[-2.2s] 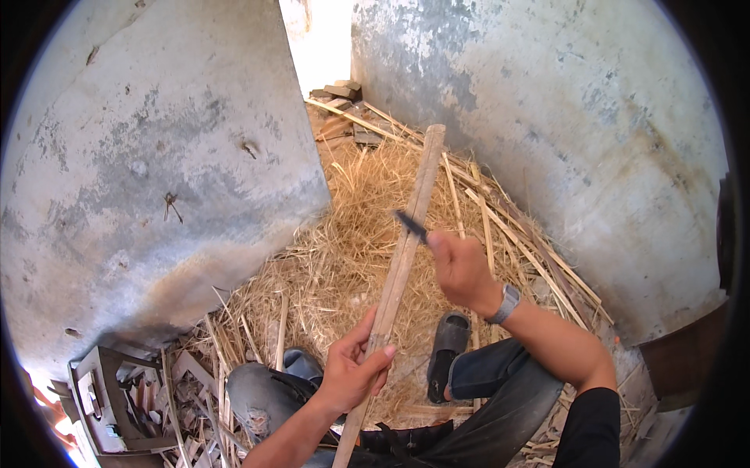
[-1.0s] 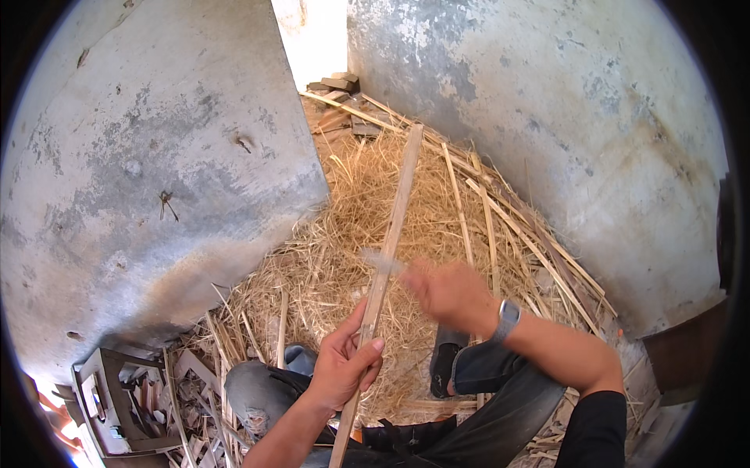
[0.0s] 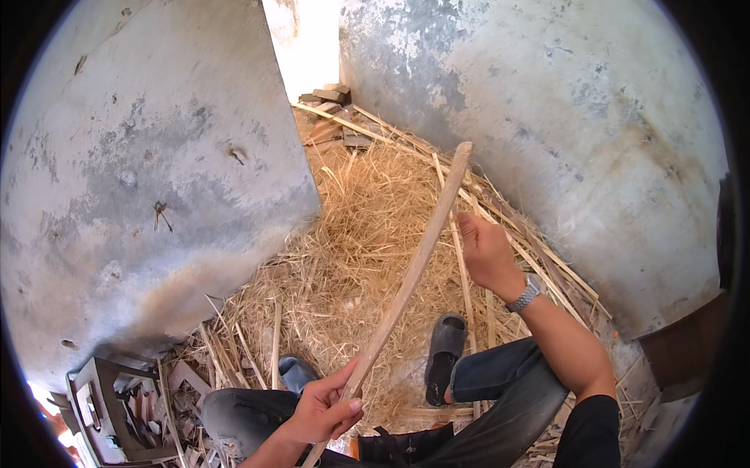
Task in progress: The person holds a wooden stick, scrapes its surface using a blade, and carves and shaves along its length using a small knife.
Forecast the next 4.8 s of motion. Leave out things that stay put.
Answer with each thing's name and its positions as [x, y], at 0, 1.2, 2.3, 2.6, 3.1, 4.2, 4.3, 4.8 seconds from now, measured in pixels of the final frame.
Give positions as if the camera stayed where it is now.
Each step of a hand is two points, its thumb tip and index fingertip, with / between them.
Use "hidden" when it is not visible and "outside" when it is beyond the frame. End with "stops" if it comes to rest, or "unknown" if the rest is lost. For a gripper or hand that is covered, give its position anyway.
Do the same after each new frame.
split bamboo stick: [398, 304] [375, 317] [359, 322] [360, 321] [368, 327] [377, 334] [374, 333] [386, 328]
small knife with pink handle: hidden hidden [380, 312] [396, 275] [380, 313] [399, 291] [420, 248] [499, 195]
left hand: [361, 400]/[364, 353] [376, 378]/[374, 362] [361, 365]/[349, 338] [361, 365]/[349, 339] [364, 376]/[354, 350] [369, 388]/[353, 355] [368, 390]/[352, 357] [367, 400]/[355, 367]
right hand: [463, 213]/[469, 240] [452, 243]/[466, 263] [378, 326]/[404, 323] [389, 301]/[412, 300] [400, 294]/[412, 297] [410, 281]/[432, 288] [423, 254]/[445, 266] [502, 193]/[506, 215]

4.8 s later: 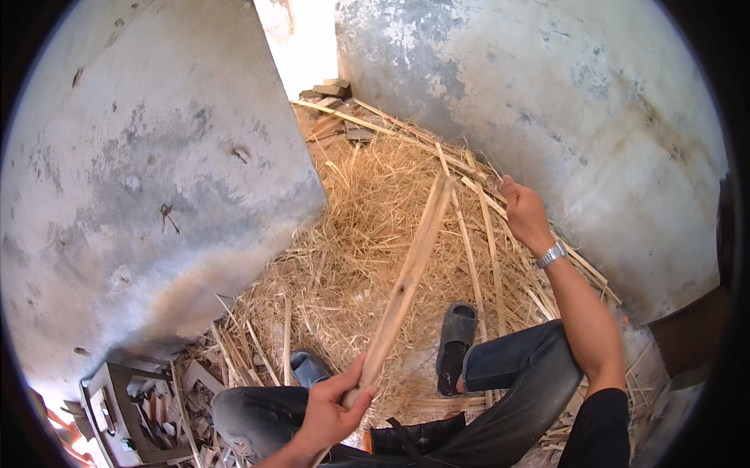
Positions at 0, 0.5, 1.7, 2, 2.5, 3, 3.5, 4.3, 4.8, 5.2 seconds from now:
split bamboo stick: [393, 318] [385, 317] [378, 322] [377, 319] [393, 319] [390, 320] [387, 318] [380, 318] stops
small knife with pink handle: [502, 180] [423, 261] [424, 244] [446, 203] [480, 203] [464, 189] [426, 249] [411, 268] [406, 274] [420, 252]
left hand: [375, 391]/[363, 358] [373, 381]/[362, 353] [369, 386]/[358, 366] [372, 380]/[360, 360] [379, 388]/[367, 364] [377, 386]/[361, 361] [376, 379]/[364, 352] stops
right hand: [505, 178]/[510, 201] [431, 260]/[447, 272] [434, 242]/[453, 253] [454, 208]/[463, 225] [456, 207]/[466, 199] [470, 197]/[474, 212] [418, 274]/[427, 253] [405, 285]/[405, 267] [406, 288]/[416, 278] [417, 272]/[422, 256]

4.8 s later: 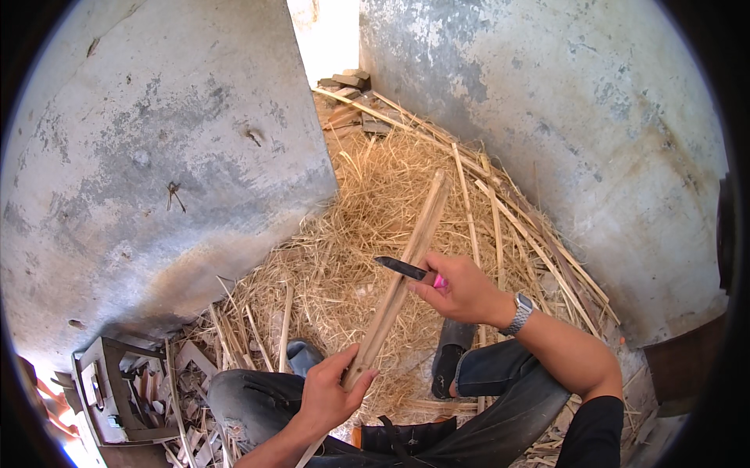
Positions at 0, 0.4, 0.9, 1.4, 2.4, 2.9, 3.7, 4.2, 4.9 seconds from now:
split bamboo stick: [384, 316] [381, 316] [360, 309] [365, 310] [383, 307] [342, 296] [357, 305] [357, 306] [362, 322]
small knife with pink handle: [416, 274] [432, 252] [428, 259] [418, 275] [433, 285] [405, 302] [407, 297] [415, 297] [388, 309]
left hand: [376, 373]/[358, 347] [375, 372]/[356, 345] [360, 364]/[340, 340] [363, 363]/[343, 334] [368, 370]/[362, 345] [351, 350]/[347, 329] [361, 360]/[357, 336] [359, 362]/[357, 347] [369, 368]/[365, 361]
right hand: [414, 288]/[425, 278] [427, 273]/[433, 257] [439, 268]/[447, 276] [428, 282]/[437, 287] [442, 288]/[455, 312] [413, 313]/[423, 309] [415, 303]/[432, 297] [416, 314]/[432, 307] [392, 331]/[409, 330]

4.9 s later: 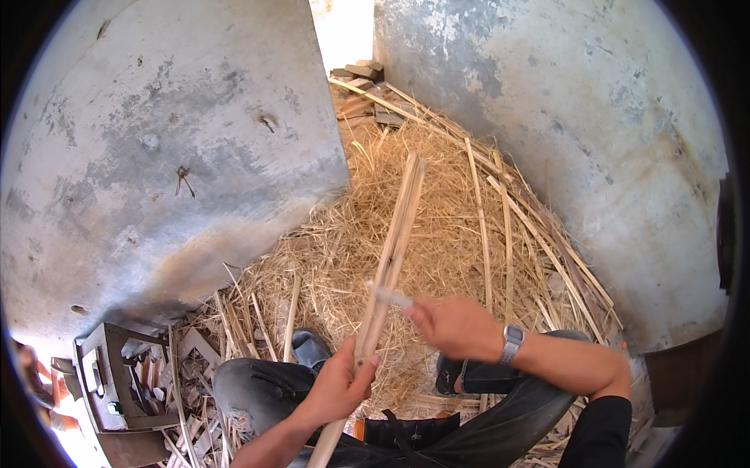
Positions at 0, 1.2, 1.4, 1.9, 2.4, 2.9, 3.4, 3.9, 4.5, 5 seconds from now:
split bamboo stick: [375, 314] [384, 317] [382, 316] [384, 321] [381, 321] [389, 330] [396, 324] [401, 335] [397, 318] [402, 315]
small knife with pink handle: [402, 302] [426, 256] [384, 344] [409, 264] [387, 336] [431, 248] [424, 265] [504, 204] [516, 187] [478, 211]
left hand: [380, 361]/[376, 353] [379, 359]/[386, 358] [377, 354]/[385, 357] [364, 349]/[374, 360] [368, 346]/[377, 358] [373, 362]/[375, 374] [371, 361]/[374, 375] [376, 366]/[380, 380] [363, 367]/[372, 381] [379, 371]/[385, 374]
right hand: [405, 324]/[421, 324] [420, 276]/[430, 285] [395, 340]/[414, 345] [408, 292]/[415, 303] [396, 330]/[411, 344] [435, 247]/[448, 270] [440, 259]/[459, 277] [488, 214]/[498, 238] [520, 194]/[504, 204] [488, 224]/[479, 196]

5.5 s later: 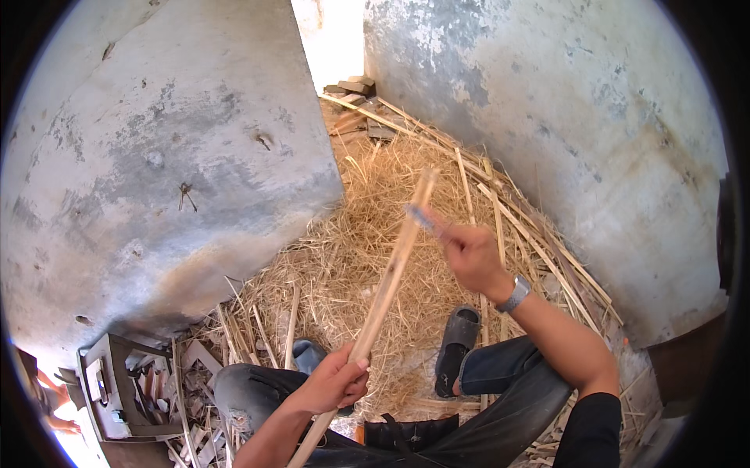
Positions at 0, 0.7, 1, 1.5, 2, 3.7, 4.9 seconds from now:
split bamboo stick: [375, 316] [386, 313] [416, 340] [427, 383] [424, 370] [409, 375] [406, 375]
small knife with pink handle: [429, 225] [463, 221] [518, 302] [527, 366] [537, 354] [498, 304] [455, 335]
left hand: [366, 361]/[370, 362] [390, 348]/[383, 338] [411, 382]/[392, 360] [410, 432]/[391, 407] [418, 403]/[405, 379] [375, 422]/[373, 396] [382, 419]/[375, 393]
right hand: [443, 246]/[416, 222] [452, 239]/[460, 192] [500, 311]/[531, 268] [513, 360]/[548, 352] [518, 366]/[549, 328] [505, 301]/[505, 281] [464, 339]/[454, 322]

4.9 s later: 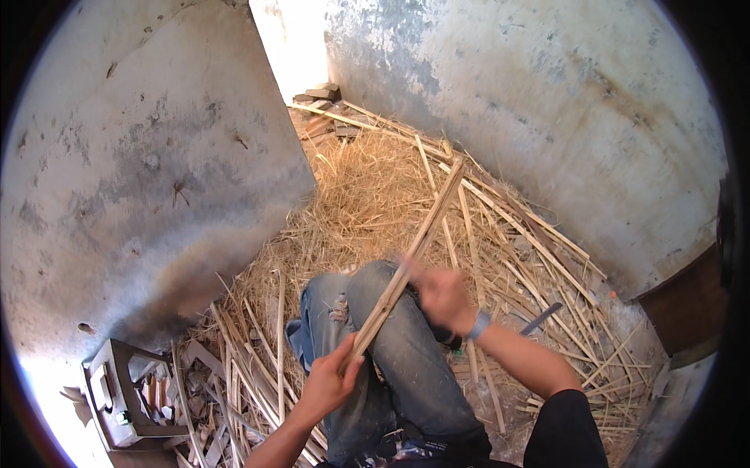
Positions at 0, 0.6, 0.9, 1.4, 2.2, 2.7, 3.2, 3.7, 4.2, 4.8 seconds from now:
small knife with pink handle: [412, 269] [388, 289] [411, 284] [407, 271] [395, 298] [411, 243] [409, 284] [408, 268] [431, 234] [435, 227]
left hand: [361, 361]/[352, 337] [364, 361]/[355, 338] [364, 360]/[356, 335] [362, 364]/[358, 335] [367, 360]/[357, 338] [367, 361]/[358, 339] [366, 361]/[362, 340] [368, 366]/[369, 340] [367, 367]/[366, 341] [362, 371]/[362, 346]
right hand: [422, 274]/[409, 257] [406, 301]/[391, 286] [416, 296]/[405, 277] [422, 278]/[410, 254] [410, 301]/[399, 280] [422, 258]/[408, 234] [418, 286]/[405, 264] [425, 279]/[409, 252] [441, 247]/[429, 224] [446, 241]/[430, 218]

